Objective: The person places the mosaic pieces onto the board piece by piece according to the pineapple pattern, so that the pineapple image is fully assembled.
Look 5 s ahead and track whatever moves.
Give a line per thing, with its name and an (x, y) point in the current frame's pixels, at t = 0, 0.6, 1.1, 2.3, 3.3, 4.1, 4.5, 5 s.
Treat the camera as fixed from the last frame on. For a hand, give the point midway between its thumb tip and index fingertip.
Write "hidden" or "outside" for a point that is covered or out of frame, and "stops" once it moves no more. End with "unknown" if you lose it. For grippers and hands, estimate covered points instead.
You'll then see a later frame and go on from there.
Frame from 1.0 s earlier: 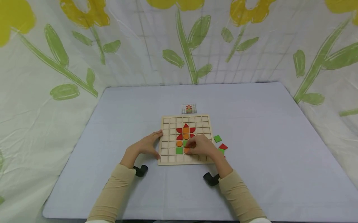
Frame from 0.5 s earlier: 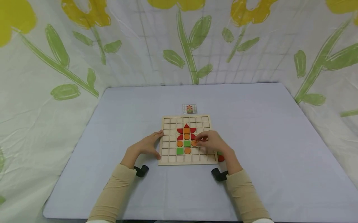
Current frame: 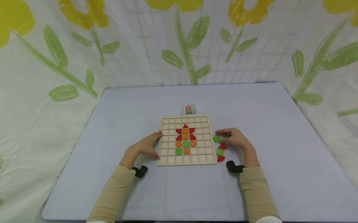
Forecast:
green square mosaic piece: (216, 139) (217, 137) (209, 138) (194, 150) stops
right hand: (215, 138) (216, 136) (207, 138) (191, 151) (202, 142) (220, 147) stops

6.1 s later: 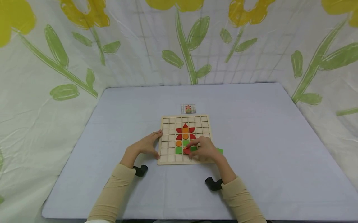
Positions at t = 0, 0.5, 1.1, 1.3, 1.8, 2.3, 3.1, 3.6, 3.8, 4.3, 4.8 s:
red quarter-circle mosaic piece: (187, 151) (179, 158) stops
green square mosaic piece: (220, 151) (220, 151) (220, 151) (220, 151) (220, 151) (220, 149) (220, 146) (219, 145) (214, 146) (201, 150) (189, 156)
right hand: (185, 152) (176, 158) (176, 158) (176, 158) (180, 157) (210, 149) (218, 147) (217, 146) (212, 147) (198, 151) (187, 157)

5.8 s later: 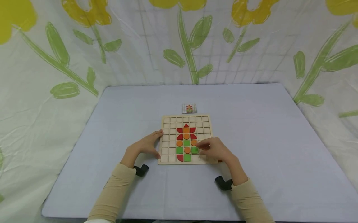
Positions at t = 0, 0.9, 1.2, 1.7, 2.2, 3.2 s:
red quarter-circle mosaic piece: hidden (220, 156) (220, 156) (221, 153) (220, 153) (196, 156)
right hand: (196, 151) (220, 156) (217, 157) (217, 155) (218, 155) (194, 159)

